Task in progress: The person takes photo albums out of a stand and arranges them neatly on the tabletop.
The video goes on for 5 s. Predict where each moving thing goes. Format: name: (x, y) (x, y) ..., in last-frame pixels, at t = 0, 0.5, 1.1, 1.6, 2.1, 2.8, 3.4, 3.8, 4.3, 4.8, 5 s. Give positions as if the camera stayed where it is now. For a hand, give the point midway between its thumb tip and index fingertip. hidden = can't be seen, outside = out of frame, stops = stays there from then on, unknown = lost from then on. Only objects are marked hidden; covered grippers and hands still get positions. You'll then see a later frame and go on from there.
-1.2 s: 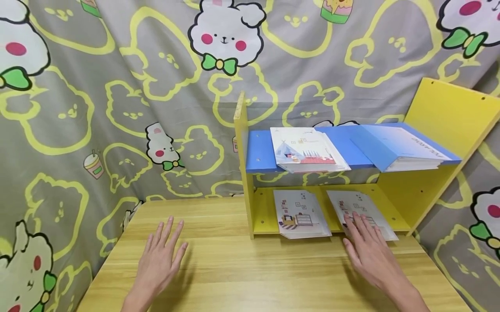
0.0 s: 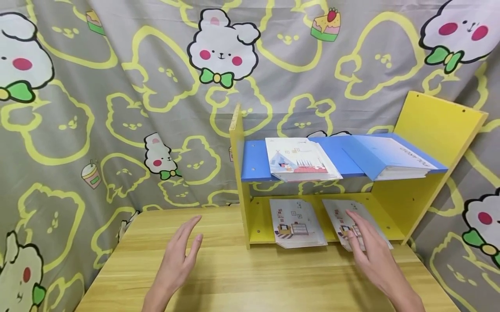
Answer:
left hand: (200, 227) (211, 222) (225, 215) (238, 207) (248, 199) (255, 187) (262, 175) (267, 168) (271, 163) (275, 161) (277, 161)
right hand: (349, 222) (351, 217) (351, 210) (352, 202) (349, 196) (346, 188) (342, 180) (340, 175) (335, 171) (330, 167) (329, 165)

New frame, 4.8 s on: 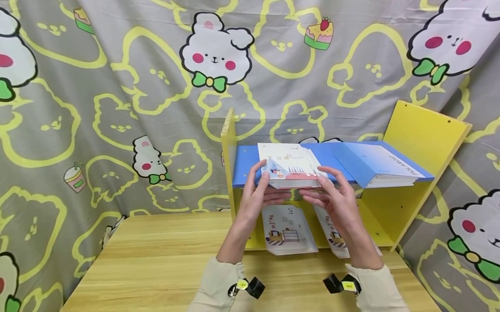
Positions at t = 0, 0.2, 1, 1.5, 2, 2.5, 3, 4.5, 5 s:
white photo album with blue tent illustration: (291, 165) (292, 164) (291, 166) (293, 168) (294, 172) (295, 178) (291, 187) (280, 203) (276, 205)
left hand: (267, 166) (269, 166) (268, 172) (269, 181) (269, 189) (267, 196) (263, 206) (252, 222) (254, 221)
right hand: (322, 173) (320, 172) (319, 175) (321, 183) (321, 192) (320, 201) (316, 211) (303, 218) (298, 220)

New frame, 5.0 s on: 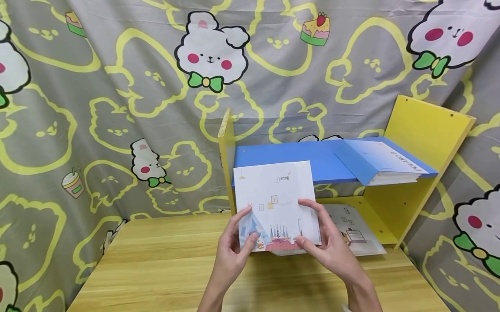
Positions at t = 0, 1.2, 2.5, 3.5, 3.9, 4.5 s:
white photo album with blue tent illustration: (276, 205) (265, 208) (242, 211) (220, 213) (215, 214) (204, 216)
left hand: (254, 223) (242, 225) (218, 228) (195, 231) (188, 230) (175, 232)
right hand: (299, 221) (289, 223) (268, 228) (248, 228) (243, 229) (233, 232)

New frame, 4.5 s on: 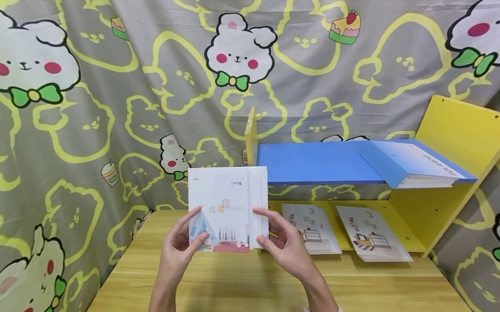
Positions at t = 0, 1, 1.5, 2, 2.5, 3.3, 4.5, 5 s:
white photo album with blue tent illustration: (228, 209) (209, 206) (200, 206) (196, 206) (195, 206) (188, 204) (185, 208) (183, 210)
left hand: (201, 222) (182, 221) (172, 221) (167, 221) (165, 222) (161, 220) (158, 223) (156, 227)
right hand: (256, 226) (239, 224) (229, 225) (223, 226) (221, 226) (213, 222) (209, 226) (206, 229)

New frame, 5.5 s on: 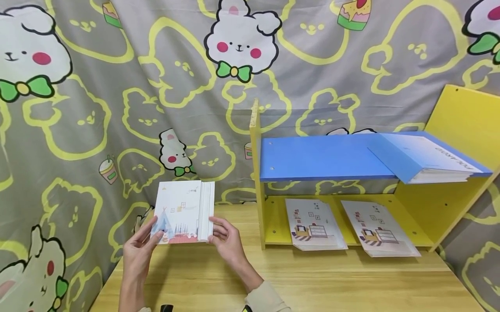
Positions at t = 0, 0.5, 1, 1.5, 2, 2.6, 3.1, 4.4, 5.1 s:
white photo album with blue tent illustration: (184, 211) (183, 214) (183, 218) (183, 223) (182, 225) (181, 226) (182, 228) stops
left hand: (156, 228) (157, 230) (157, 232) (158, 234) (158, 237) (157, 237) (157, 238) (160, 242) (160, 243)
right hand: (207, 230) (207, 233) (206, 237) (204, 240) (202, 242) (201, 244) (201, 246) stops

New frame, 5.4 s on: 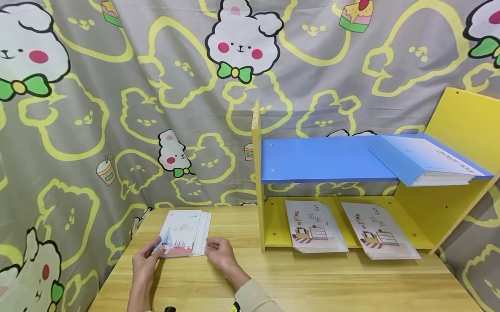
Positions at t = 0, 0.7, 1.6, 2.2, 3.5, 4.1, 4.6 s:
left hand: (158, 244) (155, 244) (154, 233) (154, 227) (175, 224) (195, 223) (211, 224)
right hand: (204, 249) (209, 247) (211, 244) (222, 242) (253, 231) (273, 229) (288, 228)

